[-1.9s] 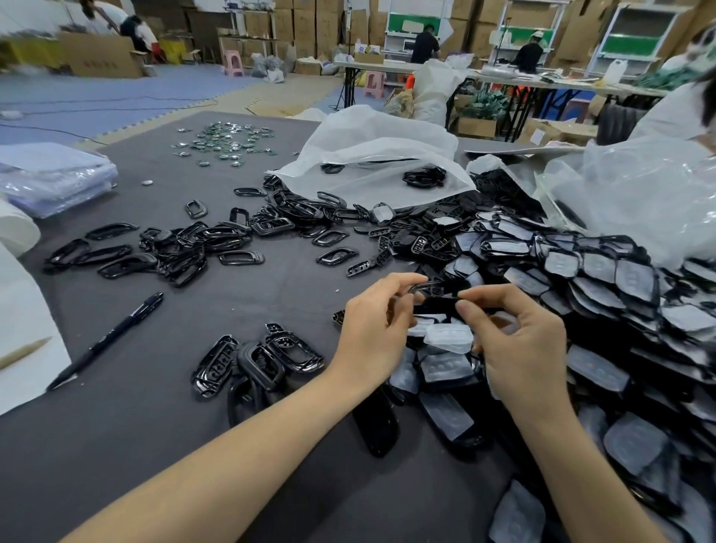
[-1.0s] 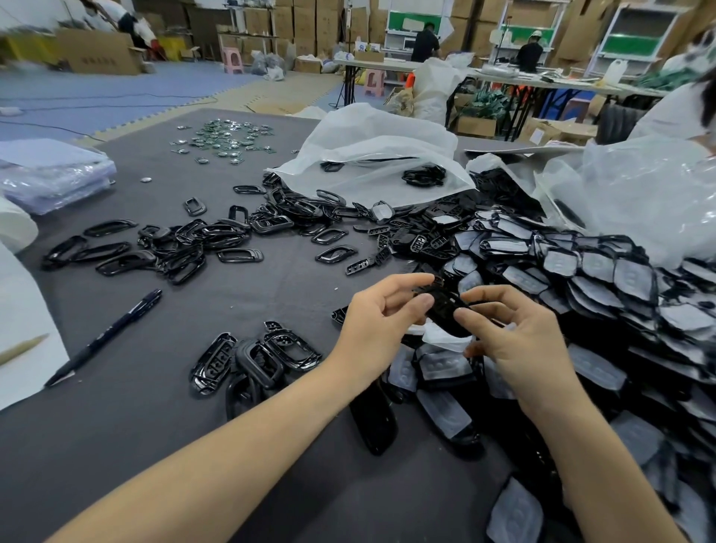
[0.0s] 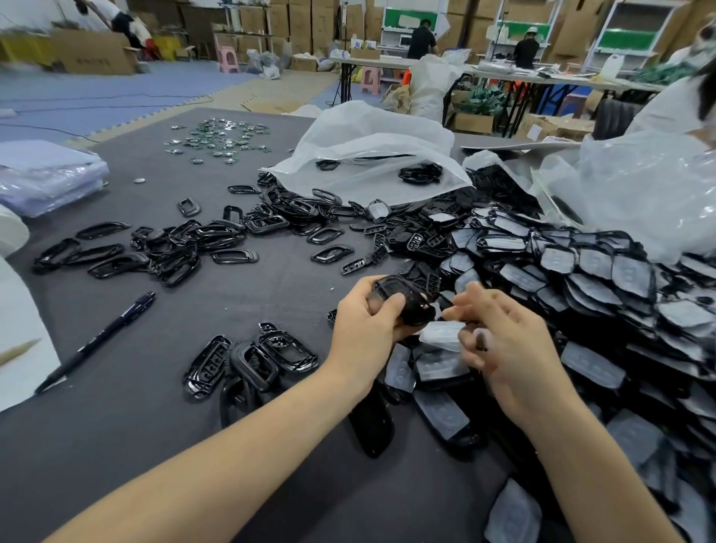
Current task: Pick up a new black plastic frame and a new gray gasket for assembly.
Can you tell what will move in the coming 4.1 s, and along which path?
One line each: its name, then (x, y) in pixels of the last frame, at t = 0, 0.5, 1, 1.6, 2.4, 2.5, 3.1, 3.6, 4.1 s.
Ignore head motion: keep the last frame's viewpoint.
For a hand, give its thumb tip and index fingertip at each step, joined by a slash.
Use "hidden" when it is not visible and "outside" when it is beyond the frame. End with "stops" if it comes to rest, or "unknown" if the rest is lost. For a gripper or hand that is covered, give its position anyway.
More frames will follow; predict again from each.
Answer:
black plastic key-fob frame with insert: (404, 300) (402, 303) (415, 307) (417, 312) (428, 317) (430, 318) (427, 317) (421, 312) (417, 307)
translucent gray gasket: (481, 337) (479, 314) (465, 317) (475, 320) (488, 296) (487, 294) (470, 309) (468, 306) (460, 300)
left hand: (400, 295)/(406, 287) (395, 297)/(407, 277) (411, 301)/(422, 289) (413, 306)/(426, 281) (424, 312)/(442, 288) (426, 313)/(442, 288) (423, 311)/(438, 289) (417, 305)/(412, 291) (411, 302)/(414, 290)
right hand: (469, 281)/(455, 301) (461, 309)/(480, 286) (461, 292)/(468, 287) (469, 299)/(472, 294) (475, 290)/(475, 288) (471, 294)/(471, 296) (473, 291)/(472, 284) (481, 288)/(487, 289) (477, 309)/(472, 293)

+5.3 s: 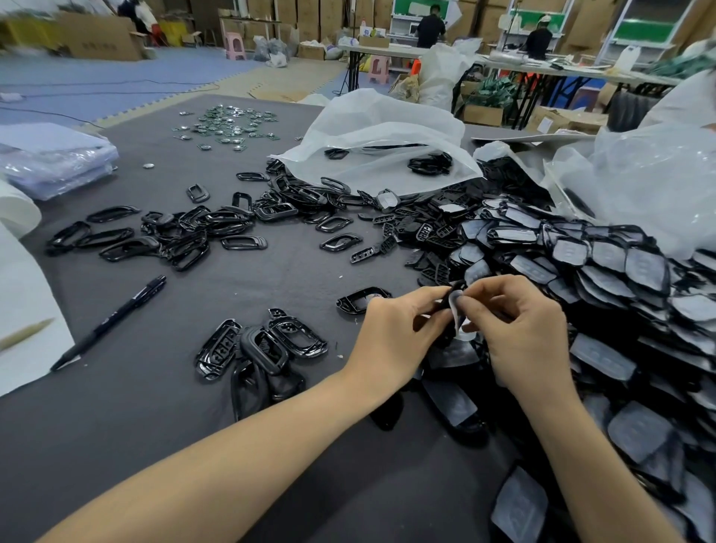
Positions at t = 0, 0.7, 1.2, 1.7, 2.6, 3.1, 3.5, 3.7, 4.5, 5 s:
black plastic key-fob frame with insert: (445, 315) (451, 318) (456, 314) (450, 320) (460, 326) (461, 296) (462, 298) (460, 296) (473, 287) (467, 282)
left hand: (446, 306)/(451, 284) (444, 300)/(457, 286) (442, 298)/(458, 297) (445, 298)/(448, 309) (466, 328)/(484, 302) (448, 289)/(457, 281) (442, 286)/(447, 299) (437, 282)/(448, 296) (451, 286)/(470, 272) (453, 285)/(469, 268)
right hand: (452, 297)/(464, 296) (461, 308)/(461, 298) (466, 299)/(472, 298) (457, 305)/(459, 302) (477, 302)/(481, 301) (481, 286)/(474, 288) (484, 287)/(476, 294) (484, 287)/(482, 298) (499, 279)/(490, 276) (492, 278)/(486, 277)

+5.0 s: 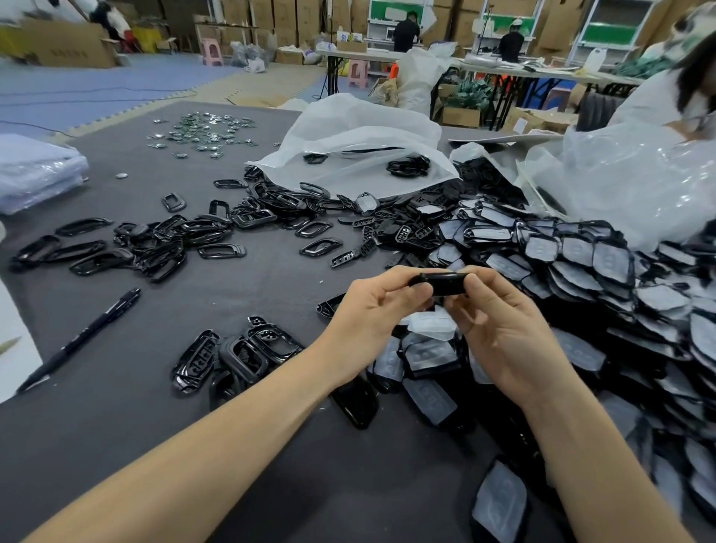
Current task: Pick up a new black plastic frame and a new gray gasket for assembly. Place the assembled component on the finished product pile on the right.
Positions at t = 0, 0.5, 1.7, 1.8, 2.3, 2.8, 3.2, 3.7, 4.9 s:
black plastic key-fob frame with insert: (441, 283) (451, 304) (433, 321) (437, 318) (679, 287) (670, 295) (663, 302) stops
translucent gray gasket: hidden (452, 308) (434, 321) (438, 318) (679, 285) (670, 293) (663, 300) stops
glossy black plastic key-fob frame: (320, 247) (320, 247) (320, 247) (320, 247) (320, 247) (320, 247) (320, 247) (320, 247) (317, 228)
translucent gray gasket: hidden hidden hidden hidden (436, 324) (422, 323) (410, 307) (416, 299) hidden
left hand: (429, 286)/(444, 269) (410, 311)/(461, 286) (419, 310)/(430, 306) (416, 296)/(433, 304) (425, 341)/(432, 320) (409, 333)/(419, 325) (397, 337)/(417, 327) (380, 285)/(394, 272) (369, 253)/(366, 255)
right hand: (466, 279)/(459, 277) (465, 285)/(465, 270) (446, 294)/(441, 296) (454, 291)/(447, 293) (695, 252)/(696, 254) (645, 233)/(642, 239) (417, 305)/(412, 304) (426, 304)/(435, 307) (399, 319)/(456, 329)

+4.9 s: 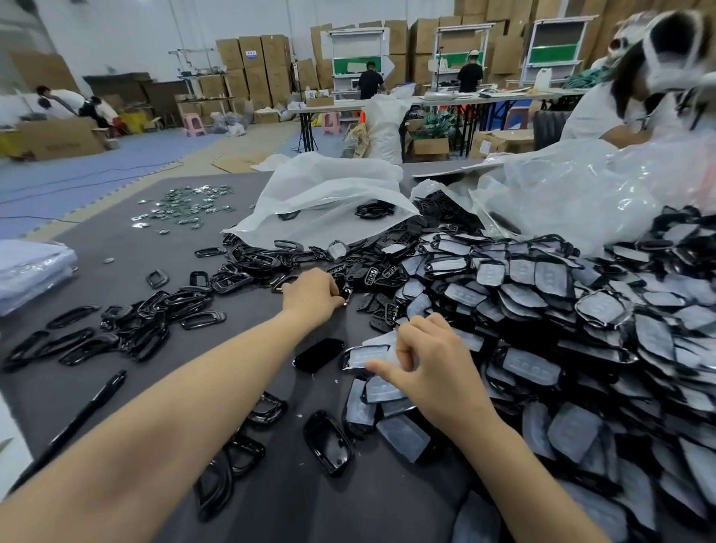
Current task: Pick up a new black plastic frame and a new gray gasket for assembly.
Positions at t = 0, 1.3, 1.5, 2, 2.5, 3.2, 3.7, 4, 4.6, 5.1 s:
glossy black plastic key-fob frame: (286, 284) (361, 334) (368, 334) (377, 335) (371, 343) (355, 338) (357, 339) (353, 330) stops
black plastic button insert: hidden (380, 324) (393, 322) (413, 323) (390, 340) (374, 330) (378, 335) (394, 308) (386, 312) (383, 314)
left hand: (342, 298)/(339, 301) (372, 337)/(380, 341) (379, 338)/(392, 335) (363, 336)/(374, 323) (380, 339)/(389, 334) (355, 328)/(363, 337) (362, 330)/(369, 335) (355, 329)/(359, 323) (353, 335)/(344, 319) (349, 333)/(344, 316)
right hand: (362, 363)/(413, 365) (379, 334)/(387, 332) (397, 320)/(398, 326) (411, 316)/(412, 304) (386, 330)/(390, 334) (389, 326)/(395, 341) (388, 335)/(393, 336) (406, 320)/(415, 338) (399, 321)/(405, 341) (400, 321)/(408, 330)

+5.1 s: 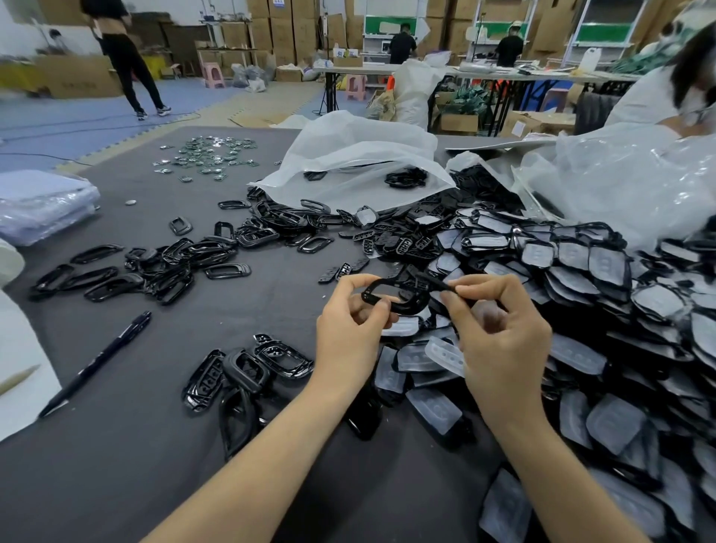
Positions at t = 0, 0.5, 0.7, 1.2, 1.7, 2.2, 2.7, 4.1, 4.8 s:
glossy black plastic key-fob frame: (395, 296) (413, 304) (419, 307) (418, 316) (409, 309) (401, 308) (432, 327) (419, 327) (426, 333)
black plastic button insert: (431, 281) (417, 301) (420, 304) (419, 316) (410, 309) (403, 308) (433, 327) hidden hidden
translucent gray gasket: (489, 318) (481, 316) hidden hidden hidden (475, 310) (466, 297) (427, 329) (433, 334)
left hand: (385, 299)/(383, 281) (405, 308)/(418, 297) (410, 306)/(422, 298) (409, 301)/(417, 310) (412, 306)/(425, 296) (400, 298)/(418, 298) (437, 318)/(453, 314) (431, 309)/(431, 326) (436, 329)/(451, 324)
right hand: (447, 290)/(458, 301) (433, 298)/(438, 298) (437, 300)/(440, 303) (428, 320)/(438, 306) (417, 309)/(427, 319) (474, 303)/(479, 288) (469, 282)/(479, 277) (425, 309)/(430, 309) (427, 315)/(431, 308)

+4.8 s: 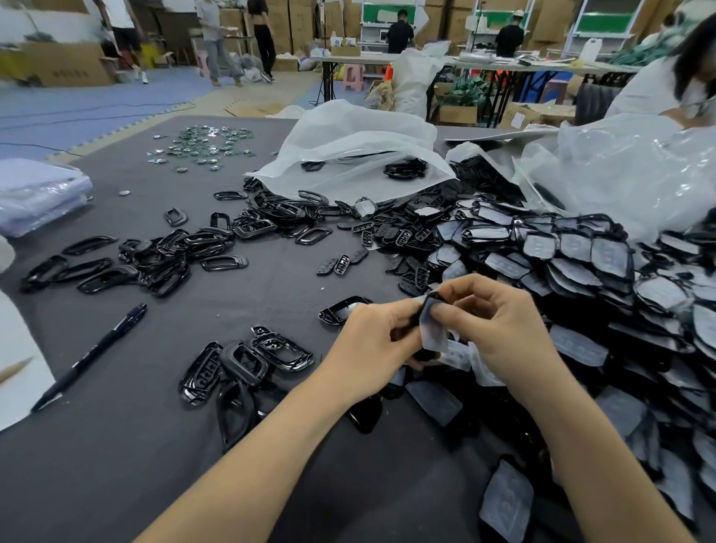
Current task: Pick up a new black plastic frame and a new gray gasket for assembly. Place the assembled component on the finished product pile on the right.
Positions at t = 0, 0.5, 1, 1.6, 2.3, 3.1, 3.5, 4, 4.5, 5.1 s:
glossy black plastic key-fob frame: (426, 326) (435, 330) (442, 316) (441, 324) (427, 333) (429, 300) (432, 303) (436, 298) (633, 226) hidden
black plastic button insert: hidden hidden hidden hidden hidden (430, 300) (433, 303) (437, 298) (633, 226) hidden
translucent gray gasket: (433, 327) (438, 330) (445, 314) (445, 321) (429, 331) hidden hidden hidden hidden hidden
left hand: (435, 321)/(451, 317) (440, 322)/(447, 326) (428, 315)/(451, 298) (427, 320)/(454, 307) (424, 311)/(432, 323) (423, 302)/(438, 285) (418, 298)/(438, 288) (417, 296)/(428, 273) (377, 285)/(383, 271) (379, 301)/(393, 294)
right hand: (427, 307)/(431, 300) (432, 313)/(435, 310) (445, 293)/(452, 296) (445, 293)/(446, 301) (430, 303)/(432, 306) (454, 283)/(448, 293) (456, 291)/(447, 298) (461, 286)/(461, 299) (634, 243)/(637, 238) (637, 288)/(623, 275)

